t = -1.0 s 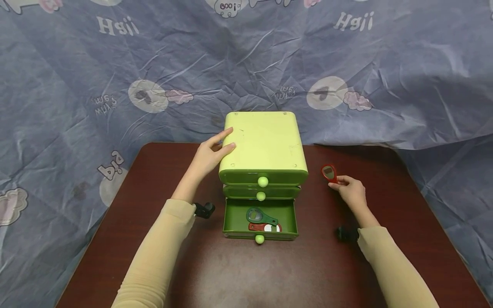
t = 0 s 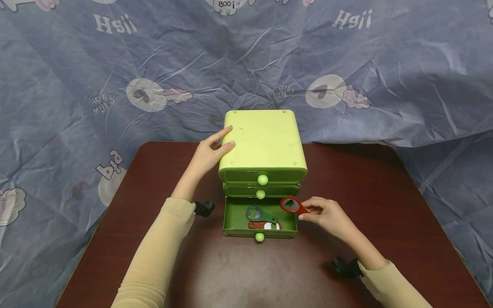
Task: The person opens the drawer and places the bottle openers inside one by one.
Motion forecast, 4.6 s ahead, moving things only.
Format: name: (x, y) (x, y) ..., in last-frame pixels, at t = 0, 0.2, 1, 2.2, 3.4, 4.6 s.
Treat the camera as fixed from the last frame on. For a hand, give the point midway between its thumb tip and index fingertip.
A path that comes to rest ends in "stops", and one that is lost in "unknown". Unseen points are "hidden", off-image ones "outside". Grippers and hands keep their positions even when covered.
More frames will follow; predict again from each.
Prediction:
red bottle opener: (293, 206) (282, 209) (257, 215) (252, 216) (253, 215) hidden
green drawer with round knob: (260, 221) (260, 221) (260, 221) (260, 221) (260, 220) (260, 206)
right hand: (304, 215) (294, 217) (268, 220) (268, 222) (260, 239) (262, 215)

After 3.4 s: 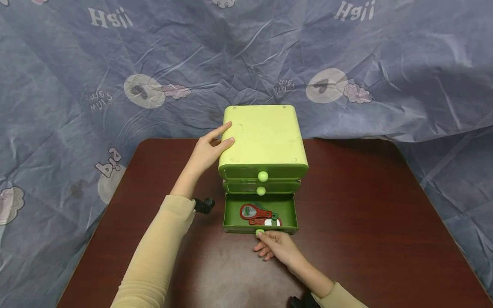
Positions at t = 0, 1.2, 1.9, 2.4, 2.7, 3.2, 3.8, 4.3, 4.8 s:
green drawer with round knob: (260, 217) (260, 203) (260, 200) stops
right hand: (261, 237) (262, 212) (261, 206) (261, 206) (262, 206) (262, 204) (261, 203) (261, 207) (284, 208)

